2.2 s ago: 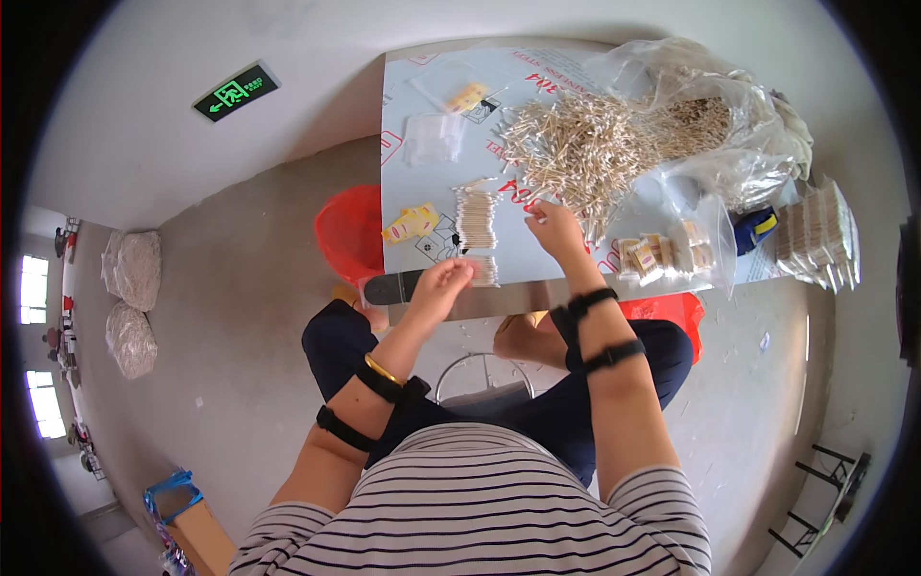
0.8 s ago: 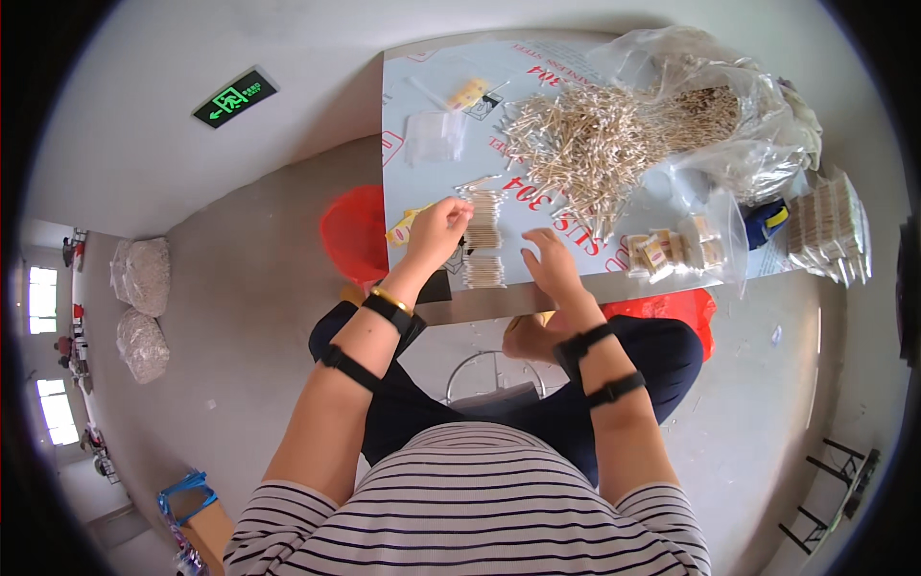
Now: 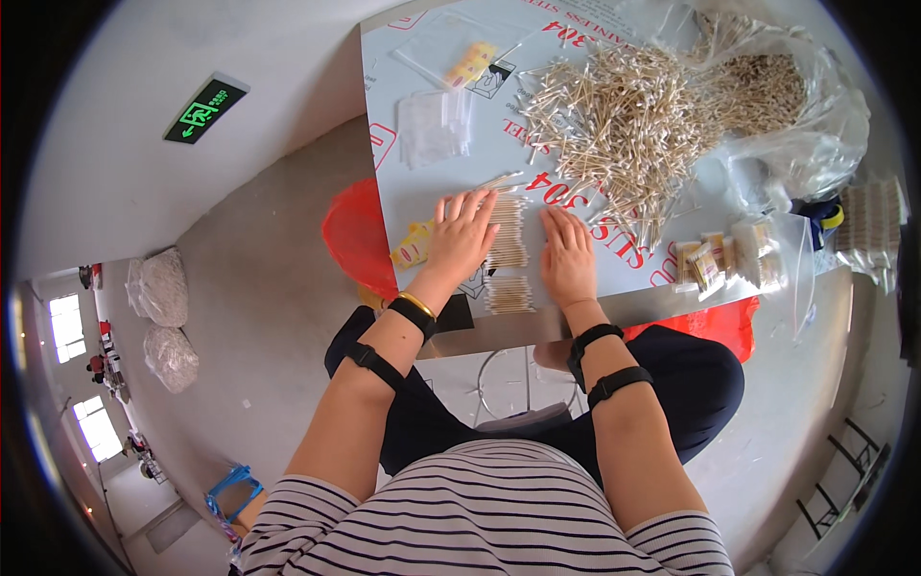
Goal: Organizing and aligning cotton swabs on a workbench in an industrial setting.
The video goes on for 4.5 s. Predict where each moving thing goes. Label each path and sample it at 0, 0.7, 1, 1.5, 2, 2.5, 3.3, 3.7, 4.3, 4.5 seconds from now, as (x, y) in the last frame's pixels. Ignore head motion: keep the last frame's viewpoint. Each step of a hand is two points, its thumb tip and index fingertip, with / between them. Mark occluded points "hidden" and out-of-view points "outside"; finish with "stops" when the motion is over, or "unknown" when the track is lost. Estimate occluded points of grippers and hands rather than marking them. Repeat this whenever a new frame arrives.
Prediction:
left hand: (496, 226)/(495, 191) (488, 217)/(497, 182) (499, 211)/(501, 172) (517, 209)/(506, 163) (512, 206)/(497, 165) (513, 216)/(498, 173) (467, 185)/(451, 156) (500, 197)/(480, 157) (519, 220)/(491, 169) (469, 243)/(435, 199)
right hand: (549, 247)/(547, 210) (549, 246)/(546, 210) (549, 247)/(547, 211) (548, 247)/(545, 210) (548, 248)/(545, 210) (548, 247)/(545, 211) (530, 181)/(523, 157) (508, 186)/(502, 155) (575, 226)/(568, 197) (573, 256)/(570, 228)

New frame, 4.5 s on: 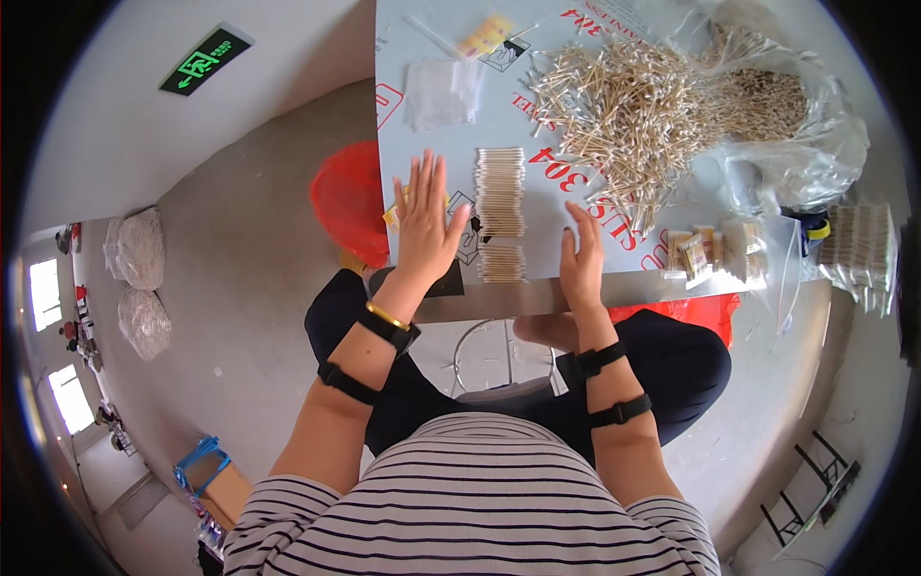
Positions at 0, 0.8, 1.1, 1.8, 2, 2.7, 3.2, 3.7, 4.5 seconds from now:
left hand: (469, 207)/(439, 160) (447, 340)/(425, 305) (453, 342)/(431, 306) (484, 332)/(468, 297) unknown
right hand: (569, 232)/(569, 204) (497, 297)/(506, 255) (512, 293)/(515, 254) (511, 286)/(506, 263) (513, 283)/(506, 264) (514, 269)/(505, 254) (515, 264)/(506, 250) unknown

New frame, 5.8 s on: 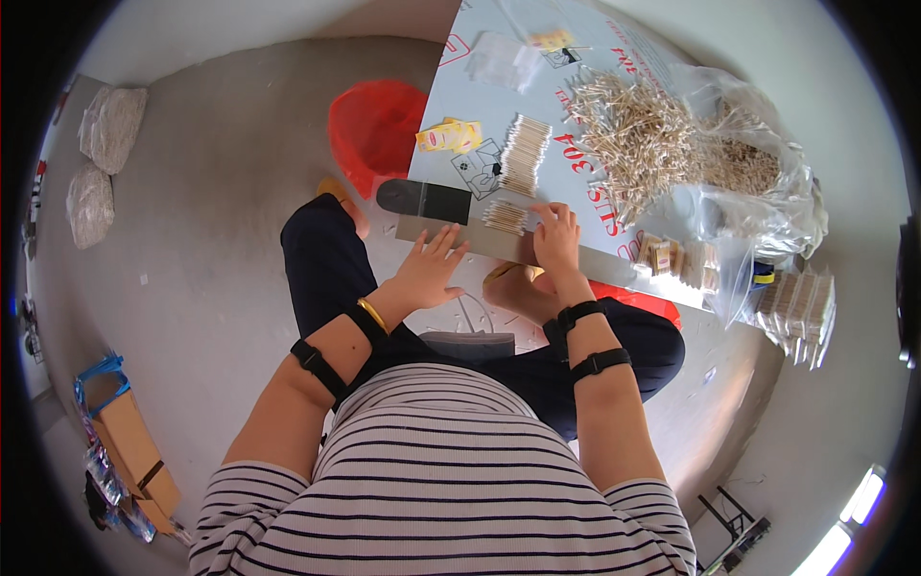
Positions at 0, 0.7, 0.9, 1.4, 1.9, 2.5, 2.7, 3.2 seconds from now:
left hand: (459, 293)/(465, 243) (488, 240)/(480, 191) (495, 243)/(485, 192) unknown
right hand: (542, 226)/(533, 206) (512, 241)/(542, 210) (500, 240)/(535, 209) unknown

